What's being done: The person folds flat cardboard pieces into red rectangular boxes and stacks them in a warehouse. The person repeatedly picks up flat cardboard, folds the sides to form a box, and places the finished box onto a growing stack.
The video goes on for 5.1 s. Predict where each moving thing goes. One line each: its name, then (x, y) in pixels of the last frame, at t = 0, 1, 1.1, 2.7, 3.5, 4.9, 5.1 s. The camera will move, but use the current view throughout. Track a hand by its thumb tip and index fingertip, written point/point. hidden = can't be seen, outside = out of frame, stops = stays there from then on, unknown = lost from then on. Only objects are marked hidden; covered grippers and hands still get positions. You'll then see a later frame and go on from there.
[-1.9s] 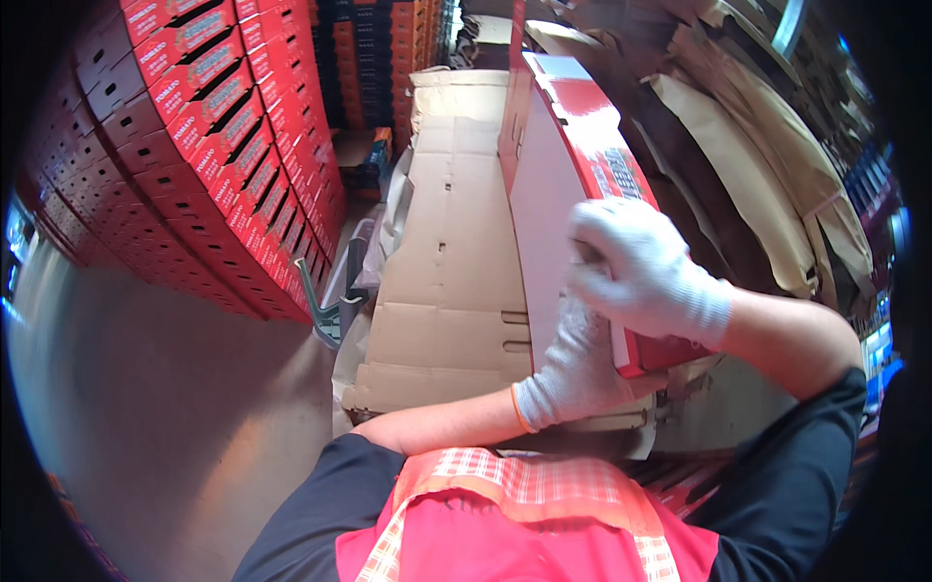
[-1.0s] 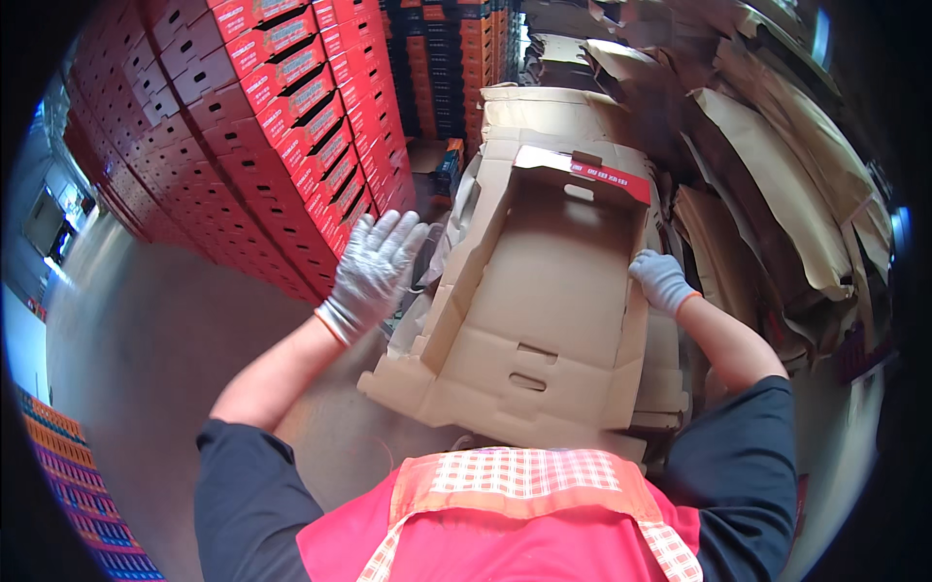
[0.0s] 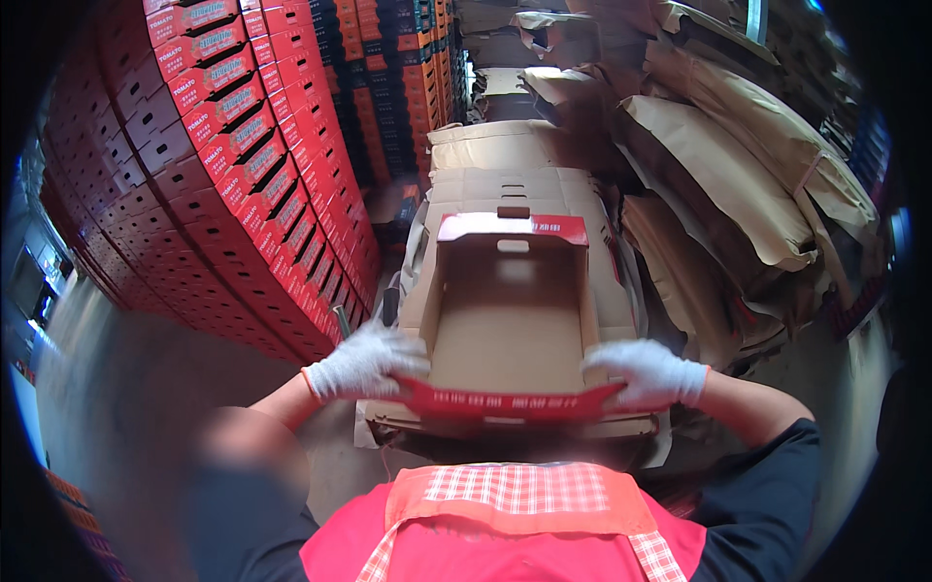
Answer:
red cardboard tomato box: (510, 320) (451, 308) (448, 310) (498, 273) (552, 234) (818, 473) (806, 514)
left hand: (398, 406)/(422, 381) (540, 424)/(541, 382) (545, 419)/(542, 366) (465, 402)/(464, 295) (641, 360)/(580, 264) (616, 556)/(653, 550) outside
right hand: (608, 410)/(590, 371) (500, 204)/(511, 185) (514, 195)/(527, 175) (568, 309)/(562, 309) (557, 269)/(572, 260) outside/(794, 547) unknown

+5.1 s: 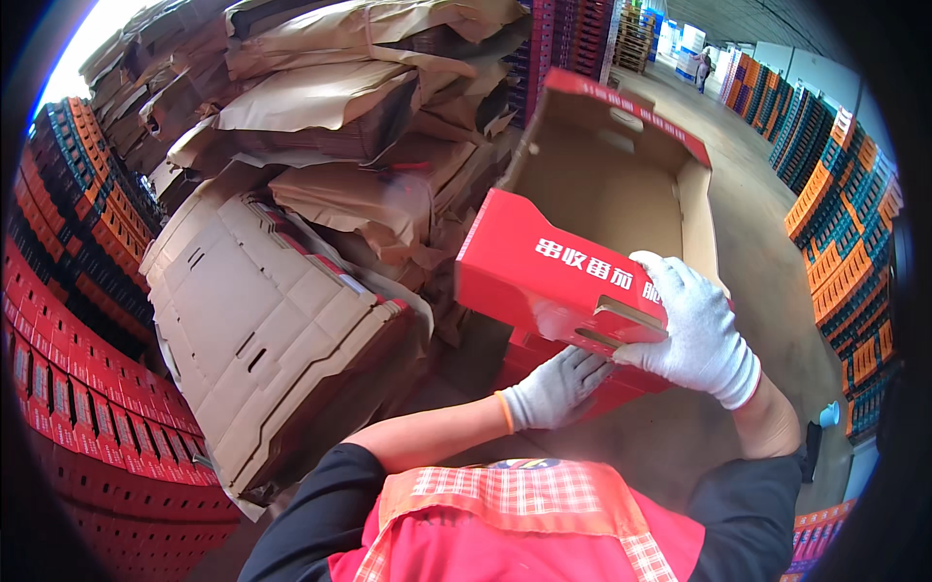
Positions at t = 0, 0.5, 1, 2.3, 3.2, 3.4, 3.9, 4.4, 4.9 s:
red cardboard tomato box: (600, 218) (624, 253) (626, 253) (622, 280) (612, 177) (608, 180) (580, 208) (598, 170) (611, 133)
stack of red tomato boxes: (612, 386) (612, 386) (612, 386) (567, 381) (586, 252) (590, 244) (577, 270) (584, 237) (597, 200)
left hand: (588, 401)/(608, 363) (609, 401)/(621, 362) (577, 349)/(586, 298) (547, 280)/(536, 249) (546, 134)/(544, 135) (540, 141)/(542, 145) (516, 154)/(524, 164) (544, 124)/(533, 129) (551, 104)/(538, 102)
right hand: (618, 355)/(637, 259) (642, 338)/(650, 271) (686, 319)/(690, 272) (672, 362)/(661, 361) (553, 350)/(553, 351) (609, 328)/(601, 333) (656, 277)/(644, 285) (653, 239)/(637, 246) (597, 330)/(592, 333)

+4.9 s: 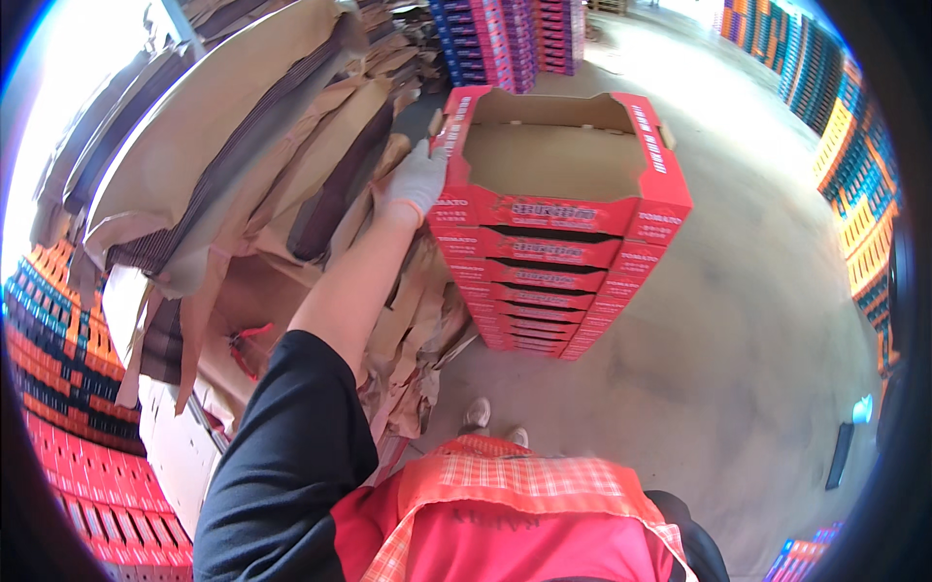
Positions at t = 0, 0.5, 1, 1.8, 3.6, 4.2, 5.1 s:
red cardboard tomato box: (556, 163) (556, 164) (556, 164) (585, 180) (629, 143) stops
stack of red tomato boxes: (546, 276) (544, 280) (544, 280) (573, 284) (497, 342) stops
red cardboard tomato box: (175, 444) (175, 444) (175, 444) (175, 444) (175, 444) (203, 486) (202, 490)
left hand: (438, 146)/(425, 141) (423, 427)/(419, 411) (349, 236)/(353, 218) (458, 200)/(470, 199) outside (218, 535)/(210, 549) (188, 521)/(196, 518)
right hand: (568, 419)/(564, 419) (570, 479)/(569, 479) (647, 311)/(642, 311) (647, 297)/(633, 293) (396, 488)/(394, 488) (242, 408)/(236, 384) (223, 415)/(233, 407)

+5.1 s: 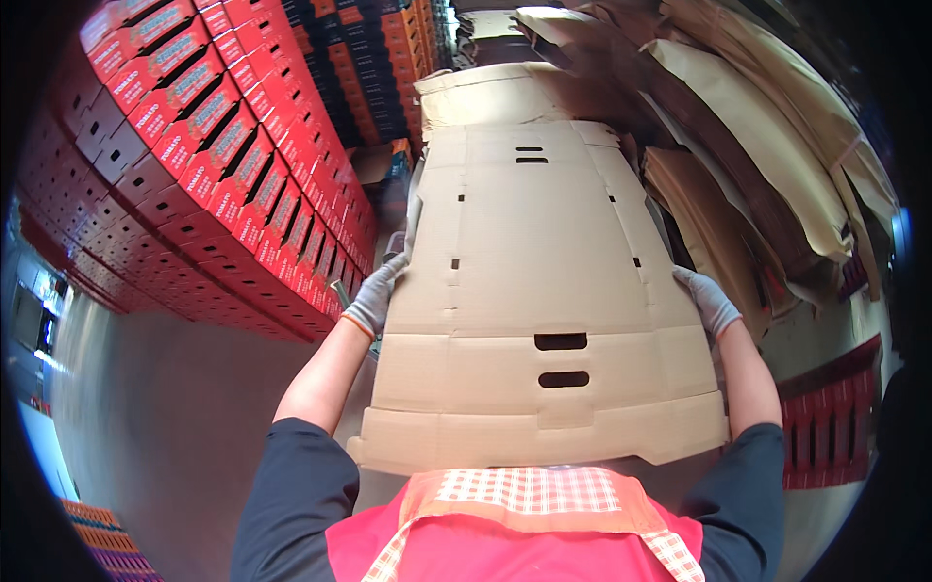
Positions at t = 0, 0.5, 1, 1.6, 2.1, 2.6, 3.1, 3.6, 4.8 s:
red cardboard tomato box: (542, 284) (540, 292) (559, 286) (554, 271) (580, 243) (514, 293) (513, 282) (499, 294) (597, 197)
left hand: (412, 267)/(422, 274) (446, 285)/(436, 252) (481, 289)/(470, 281) (469, 325)/(455, 288) (488, 343)/(503, 334) (624, 359)/(586, 233) (649, 301)/(590, 218) (570, 183)/(546, 116) (704, 356)/(610, 240)
right hand: (672, 271)/(666, 270) (625, 291)/(619, 265) (648, 295)/(651, 278) (623, 327)/(627, 287) (683, 245)/(654, 171) (576, 157)/(587, 119) (661, 179)/(676, 190) (562, 250)/(554, 193) (649, 275)/(667, 240)

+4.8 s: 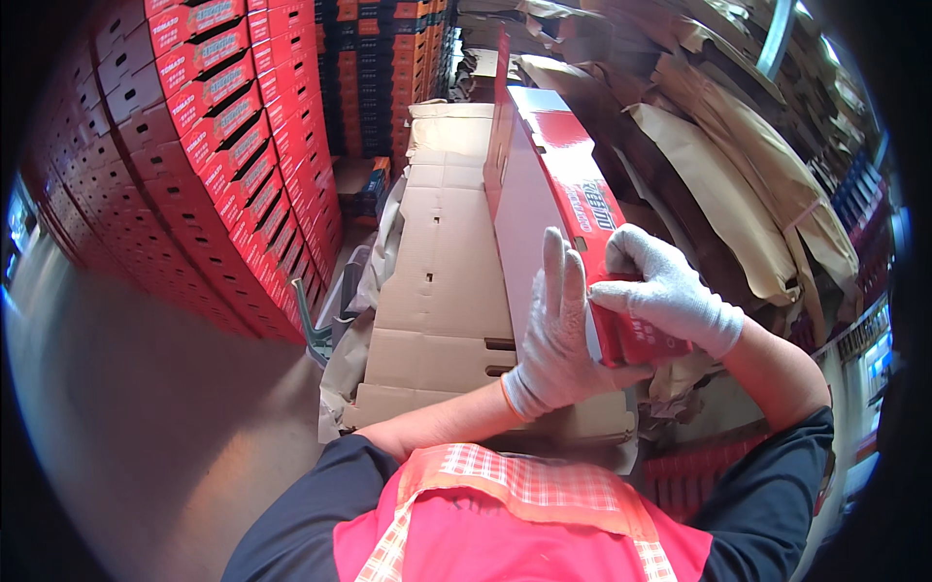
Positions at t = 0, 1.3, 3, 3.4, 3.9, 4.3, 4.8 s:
red cardboard tomato box: (561, 218) (487, 319) (551, 250) (475, 308) (471, 295) (471, 312) (515, 278)
left hand: (642, 366)/(567, 246) (361, 334)/(382, 296) (496, 379)/(511, 382) (600, 354)/(556, 247) (600, 347)/(559, 267) (525, 240)/(517, 170) (483, 435)/(500, 320)
right hand: (597, 289)/(615, 263) (589, 340)/(571, 323) (639, 274)/(617, 220) (579, 209)/(603, 180) (591, 230)/(609, 237) (517, 281)/(515, 229) (571, 308)/(559, 317)

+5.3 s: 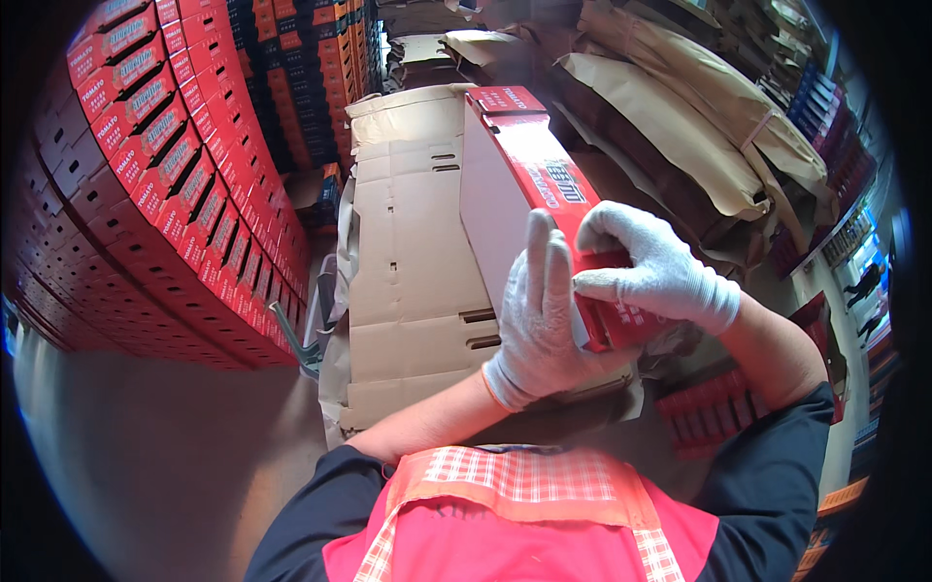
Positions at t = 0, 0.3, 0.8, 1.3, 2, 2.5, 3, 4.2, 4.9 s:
red cardboard tomato box: (539, 211) (542, 216) (413, 255) (453, 308) outside outside (566, 508) (613, 484) (613, 484)
left hand: (635, 339)/(563, 229) (615, 373)/(574, 264) (383, 395)/(337, 342) (383, 431)/(369, 368) (430, 389)/(418, 320) (476, 298)/(465, 265) unknown
right hand: (579, 282)/(589, 246) (536, 279)/(539, 265) (322, 359)/(316, 321) (458, 425)/(467, 387) outside outside (537, 534)/(565, 531) outside (523, 327)/(534, 319)

